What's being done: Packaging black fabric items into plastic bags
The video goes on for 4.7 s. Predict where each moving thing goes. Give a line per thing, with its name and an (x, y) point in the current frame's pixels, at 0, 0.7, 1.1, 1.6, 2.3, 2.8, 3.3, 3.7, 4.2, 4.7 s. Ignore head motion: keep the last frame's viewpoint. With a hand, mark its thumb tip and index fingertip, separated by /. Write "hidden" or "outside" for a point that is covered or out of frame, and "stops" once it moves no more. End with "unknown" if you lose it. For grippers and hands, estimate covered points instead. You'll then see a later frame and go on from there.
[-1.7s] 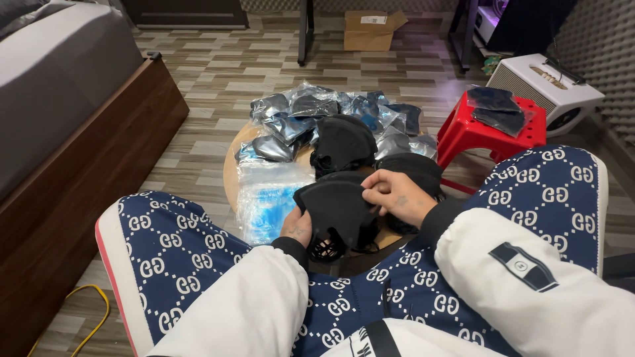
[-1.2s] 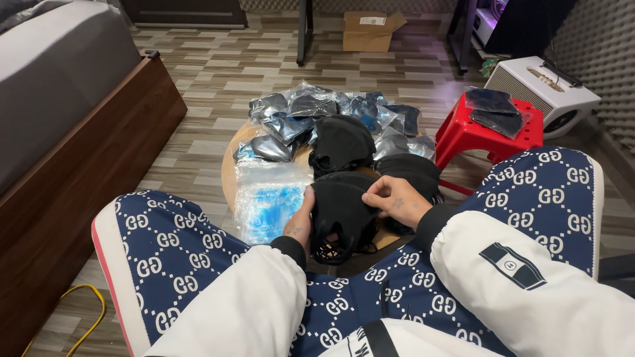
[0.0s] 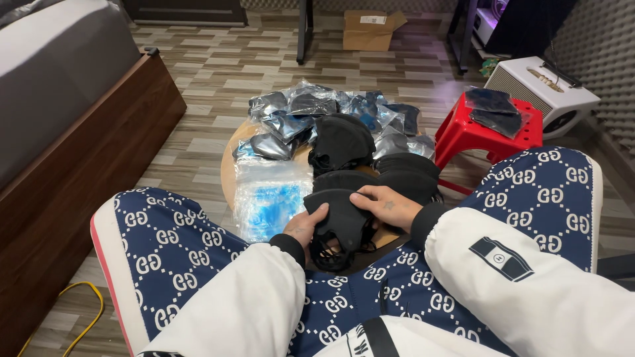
stack of black face masks: (336, 218) (320, 214) (320, 215) (319, 210) (340, 213) (342, 209) (356, 189) stops
black face mask: (345, 180) (350, 191) (358, 180) (343, 202) (342, 206) hidden hidden hidden hidden hidden
clear plastic bag: (271, 200) (271, 200) (271, 200) (271, 200) (271, 200) (271, 200) (271, 200) (277, 197) (280, 199) (287, 201)
left hand: (336, 198)/(327, 205) (311, 201)/(293, 208) (310, 200)/(293, 206) (314, 194)/(299, 198) (321, 173)/(319, 204) (332, 190)/(308, 191) (304, 186)/(294, 190) (303, 206)/(287, 198) (266, 205)/(248, 204) (277, 205)/(269, 195)
right hand: (348, 195)/(348, 202) (375, 193)/(374, 183) (382, 170)/(382, 166) (366, 188)/(363, 183) (357, 195)/(359, 189) (353, 193)/(358, 187) (348, 185)/(375, 175) (361, 187)/(370, 181) stops

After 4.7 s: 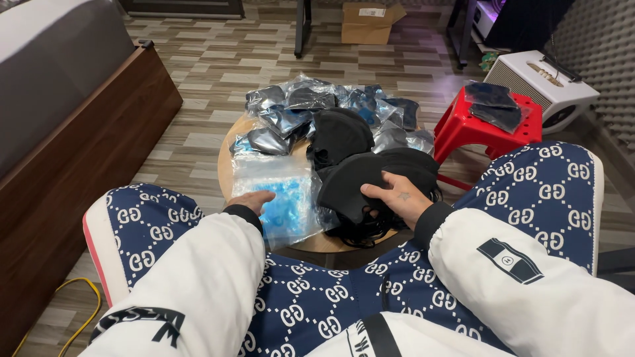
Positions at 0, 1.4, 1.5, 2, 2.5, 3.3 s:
stack of black face masks: (353, 187) (351, 168) (352, 171) (347, 181) (341, 190) (326, 173)
clear plastic bag: (284, 199) (340, 193) (341, 192) (341, 185) (341, 191) (329, 171)
left hand: (274, 202)/(266, 192) (344, 182)/(336, 175) (346, 175)/(340, 169) (338, 161)/(332, 158) (329, 153)/(310, 136) (308, 166)/(295, 165)
right hand: (357, 188)/(368, 177) (353, 166)/(353, 157) (353, 169)/(354, 160) (357, 172)/(353, 161) (356, 181)/(353, 177) (362, 162)/(361, 159)

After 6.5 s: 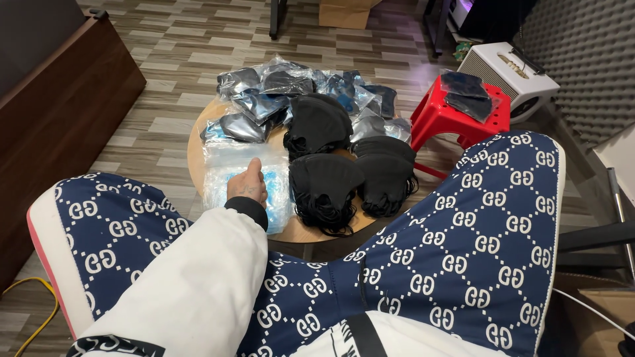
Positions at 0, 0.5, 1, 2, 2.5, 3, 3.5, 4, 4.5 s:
black face mask: (325, 184) (325, 184) (325, 184) (325, 184) (329, 176) (323, 192) (296, 204) stops
left hand: (257, 161)/(260, 179) (259, 166)/(260, 183) (260, 170)/(263, 181) (270, 177)/(278, 206) (282, 179)/(288, 205) (317, 180)/(306, 182) (284, 195)/(272, 201) (287, 197)/(275, 199) (288, 195)/(278, 197)

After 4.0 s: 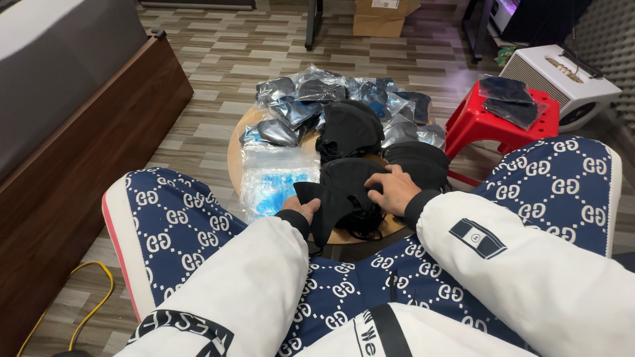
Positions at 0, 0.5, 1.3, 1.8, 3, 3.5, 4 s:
black face mask: (324, 205) (324, 205) (327, 204) (345, 210) (325, 205) stops
black face mask: (352, 180) (356, 182) (342, 202) (349, 207) hidden hidden hidden
left hand: (315, 199)/(303, 201) (316, 198)/(306, 200) (326, 191)/(318, 190) (332, 179)/(327, 198) (318, 194)/(306, 202) (314, 195)/(298, 200) (317, 195)/(301, 197)
right hand: (372, 193)/(368, 185) (384, 177)/(384, 161) (366, 192)/(367, 188) (367, 193)/(369, 188) (368, 200)/(366, 199) (373, 200)/(370, 192) (376, 185)/(375, 178)

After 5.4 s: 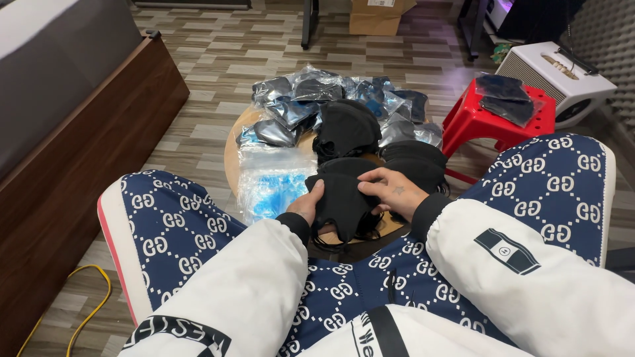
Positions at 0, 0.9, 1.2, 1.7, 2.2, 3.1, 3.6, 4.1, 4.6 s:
black face mask: (339, 203) (343, 201) (321, 200) (323, 201) (316, 198) (343, 202) (343, 197) (343, 195) (320, 203)
black face mask: hidden hidden (349, 179) (349, 179) (361, 169) (345, 197) hidden hidden hidden
left hand: (329, 179)/(319, 194) (332, 178)/(332, 183) (309, 194)/(302, 198) (317, 191)/(305, 196) (304, 190)/(292, 197) (320, 166)/(324, 190) (314, 165)/(324, 161) (310, 165)/(327, 163) (309, 192)/(299, 197)
right hand: (360, 187)/(361, 181) (355, 184)/(351, 181) (363, 189)/(362, 182) (369, 186)/(370, 179) (391, 161)/(390, 155) (365, 188)/(368, 186) (359, 181)/(355, 185) (354, 180)/(349, 187) (364, 190)/(365, 184)

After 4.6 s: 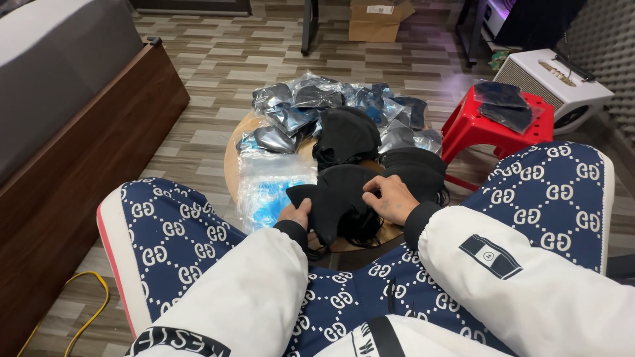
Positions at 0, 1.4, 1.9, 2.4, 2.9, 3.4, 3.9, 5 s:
black face mask: (320, 208) (320, 207) (327, 208) (343, 210) (344, 208) (344, 206) (325, 207) (312, 205)
black face mask: (349, 185) (358, 180) (342, 204) (347, 206) hidden hidden hidden hidden
black face mask: hidden hidden hidden hidden hidden hidden (352, 181) (366, 185)
left hand: (309, 197)/(299, 203) (311, 196)/(298, 203) (324, 194)/(313, 200) (340, 178)/(340, 198) (328, 177)/(331, 183) (315, 175)/(329, 175) (312, 193)/(299, 198) (296, 193)/(289, 197)
right hand: (365, 196)/(366, 190) (391, 166)/(391, 163) (365, 192)/(363, 188) (364, 196)/(367, 194) (359, 193)/(356, 196) (358, 190)/(353, 197) (368, 200)/(369, 196) (400, 173)/(396, 165)

